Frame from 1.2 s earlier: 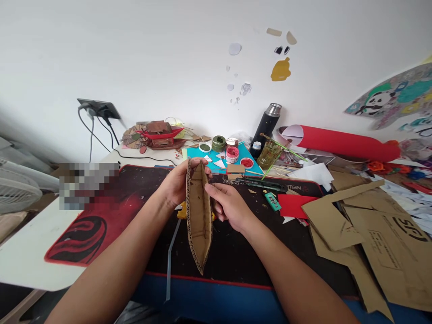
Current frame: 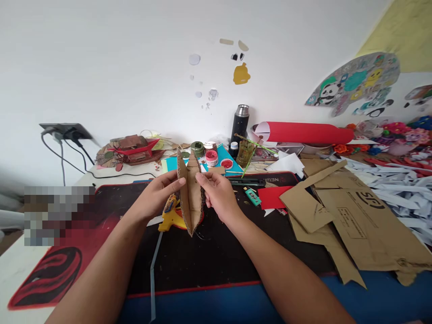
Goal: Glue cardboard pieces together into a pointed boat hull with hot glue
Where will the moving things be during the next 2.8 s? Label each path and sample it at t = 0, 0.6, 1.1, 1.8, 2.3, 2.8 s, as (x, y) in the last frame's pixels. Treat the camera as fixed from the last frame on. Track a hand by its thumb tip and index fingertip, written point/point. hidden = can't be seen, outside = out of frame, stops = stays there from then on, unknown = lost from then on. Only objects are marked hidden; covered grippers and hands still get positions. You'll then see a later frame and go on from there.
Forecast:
brown cardboard boat hull: (190, 192) (147, 174) (151, 175) (143, 176) (159, 198) (160, 201)
yellow hot glue gun: (171, 219) (171, 219) (173, 219) (196, 179) (208, 167) (205, 170)
left hand: (187, 178)/(194, 173) (145, 161)/(152, 157) (143, 161)/(151, 158) (137, 160)/(142, 159) (174, 173)/(178, 178) (172, 178)/(180, 183)
right hand: (194, 171)/(199, 181) (174, 203)/(182, 199) (180, 231)/(180, 215) (192, 179)/(197, 187) (207, 164)/(203, 176) (207, 166)/(202, 181)

